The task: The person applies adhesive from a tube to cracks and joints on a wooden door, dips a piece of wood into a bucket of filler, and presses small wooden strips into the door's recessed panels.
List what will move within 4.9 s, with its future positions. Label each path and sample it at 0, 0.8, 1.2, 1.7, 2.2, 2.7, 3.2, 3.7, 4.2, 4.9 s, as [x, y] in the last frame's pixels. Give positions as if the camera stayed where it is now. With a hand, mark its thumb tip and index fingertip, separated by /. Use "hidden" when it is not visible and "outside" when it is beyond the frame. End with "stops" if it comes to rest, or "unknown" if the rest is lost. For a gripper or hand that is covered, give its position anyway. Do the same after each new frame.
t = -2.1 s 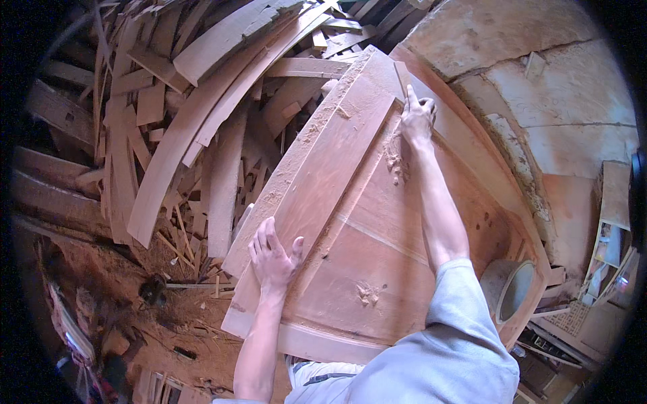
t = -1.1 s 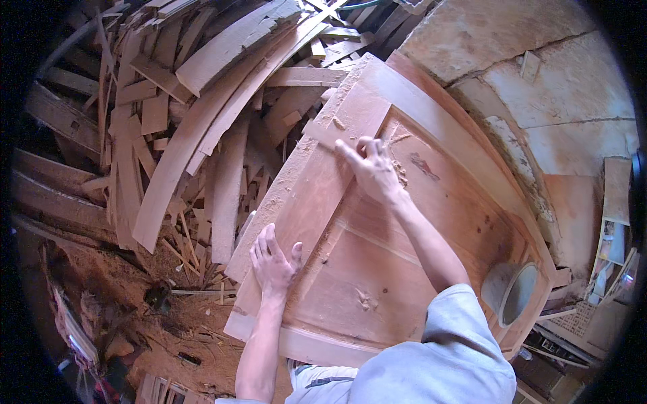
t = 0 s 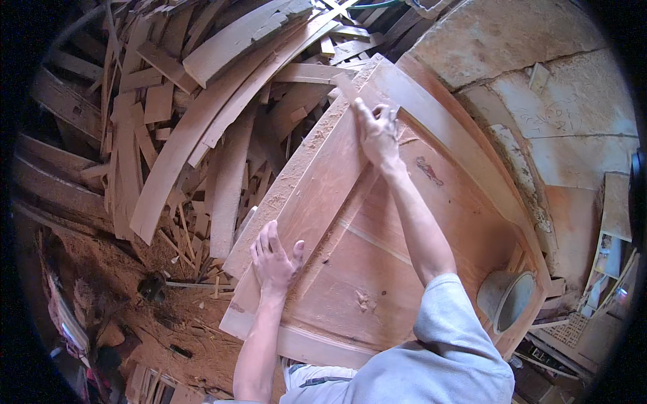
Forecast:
thin flat wooden strip: [351, 94] [355, 99] [362, 105] [467, 117] [419, 290] [420, 277] [413, 315] stops
left hand: [302, 241]/[274, 222] [301, 241]/[274, 222] [301, 241]/[273, 222] [305, 240]/[277, 220] [296, 235]/[270, 219] [268, 380]/[259, 378] [365, 401]/[363, 399] outside outside [341, 395]/[338, 393]
right hand: [368, 119]/[360, 103] [373, 125]/[363, 105] [384, 130]/[368, 111] [461, 125]/[464, 118] [417, 308]/[426, 296] [418, 290]/[427, 276] [395, 361]/[402, 356] [386, 388]/[383, 384] [403, 398]/[402, 393] [424, 384]/[424, 381]

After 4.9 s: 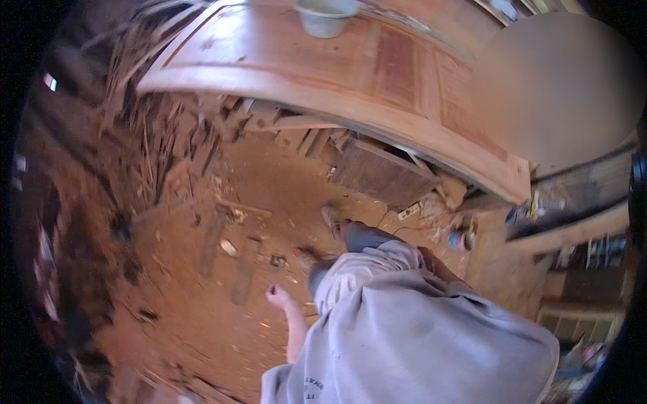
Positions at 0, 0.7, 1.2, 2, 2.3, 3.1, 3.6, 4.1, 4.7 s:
small white glue bottle: hidden outside outside outside outside outside outside [247, 3] outside
small pale filler scraper: hidden [320, 28] [320, 28] [337, 17] [343, 19] [315, 24] hidden hidden hidden
left hand: [277, 286]/[273, 285] [271, 234]/[265, 231] [249, 193]/[244, 193] [194, 111]/[190, 113] [230, 83]/[227, 81] [223, 154]/[220, 158] [171, 103]/[168, 100] [181, 44]/[181, 42] [192, 32]/[184, 35]
right hand: [413, 253]/[414, 254] [383, 127]/[387, 132] [327, 14]/[328, 16] [336, 7]/[340, 9] [348, 4]/[350, 5] outside outside [258, 4]/[254, 8] outside

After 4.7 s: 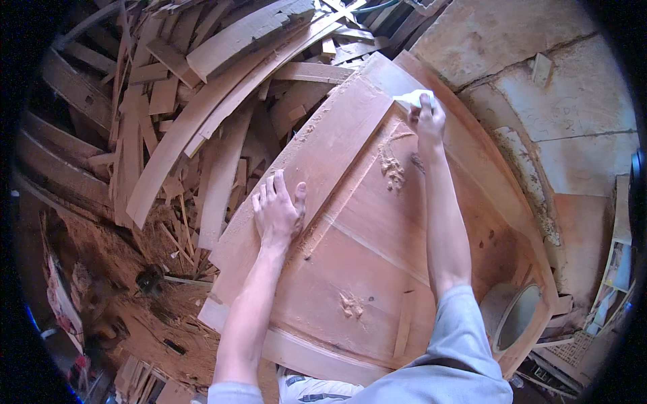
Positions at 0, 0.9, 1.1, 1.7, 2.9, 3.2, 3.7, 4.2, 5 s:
small white glue bottle: [414, 98] [403, 83] [403, 85] [403, 84] [397, 79] [397, 80] [395, 75] [392, 73] [388, 69]
right hand: [425, 94]/[417, 99] [410, 76]/[407, 84] [409, 77]/[406, 85] [409, 76]/[405, 83] [401, 73]/[398, 79] [401, 72]/[399, 79] [398, 69]/[396, 75] [396, 66]/[394, 72] [390, 62]/[390, 71]

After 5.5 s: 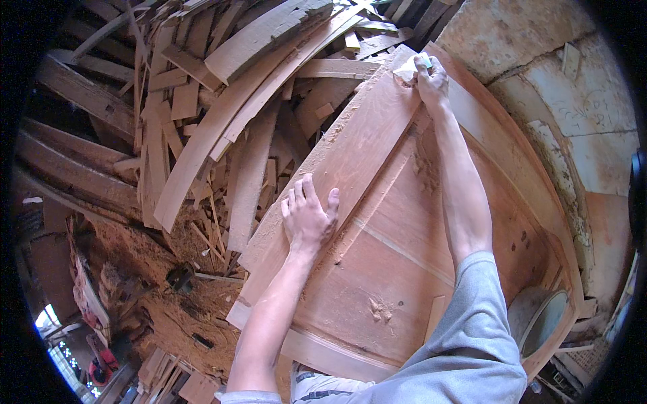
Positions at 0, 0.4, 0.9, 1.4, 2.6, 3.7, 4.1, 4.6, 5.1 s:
small white glue bottle: [413, 67] [413, 65] [412, 64] [411, 64] [454, 322] [455, 386] [577, 341] hidden hidden
left hand: [335, 191]/[306, 176] [335, 191]/[307, 176] [337, 191]/[309, 175] [337, 191]/[309, 176] [327, 177]/[298, 163] [450, 390]/[451, 381] [470, 375]/[474, 367] [412, 393]/[407, 387] [411, 398]/[405, 392]
right hand: [416, 57]/[417, 67] [416, 58]/[416, 66] [414, 56]/[414, 64] [413, 56]/[414, 63] [457, 331]/[455, 321] [454, 391]/[458, 383] [576, 344]/[579, 340] unknown

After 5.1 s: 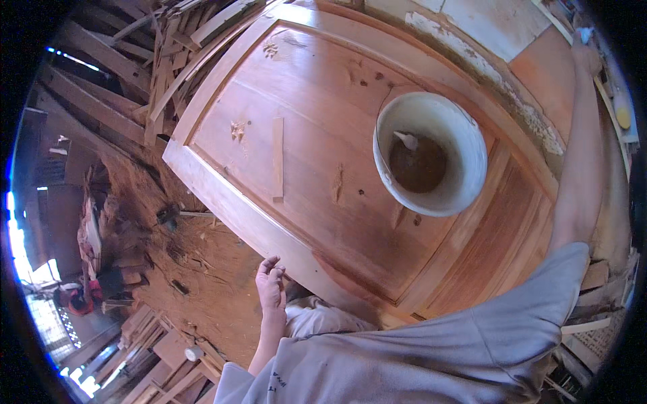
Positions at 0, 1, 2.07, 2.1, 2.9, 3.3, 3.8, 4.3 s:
thin flat wooden strip: [278, 159] [278, 159] [278, 159] [278, 159] [289, 125] [272, 68] [299, 46] [300, 34]
left hand: [280, 271]/[274, 258] [279, 261]/[273, 247] [247, 218]/[244, 206] [243, 214]/[241, 202] [188, 156]/[184, 153] [204, 156]/[196, 150] [206, 157]/[197, 151] unknown

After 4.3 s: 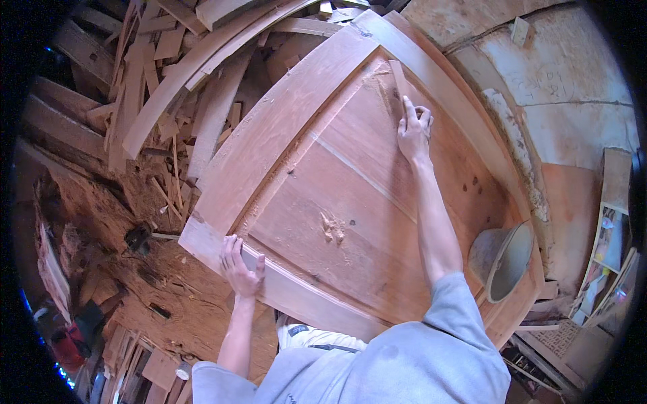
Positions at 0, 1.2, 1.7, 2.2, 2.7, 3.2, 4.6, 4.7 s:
thin flat wooden strip: [402, 89] [386, 210] stops
small white glue bottle: hidden hidden [606, 223] [616, 219] [403, 110] [391, 96] stops
right hand: [404, 121]/[406, 98] [455, 238]/[466, 230] [604, 225]/[607, 230] [608, 214]/[607, 225] [407, 111]/[403, 112] [394, 96]/[392, 101] stops

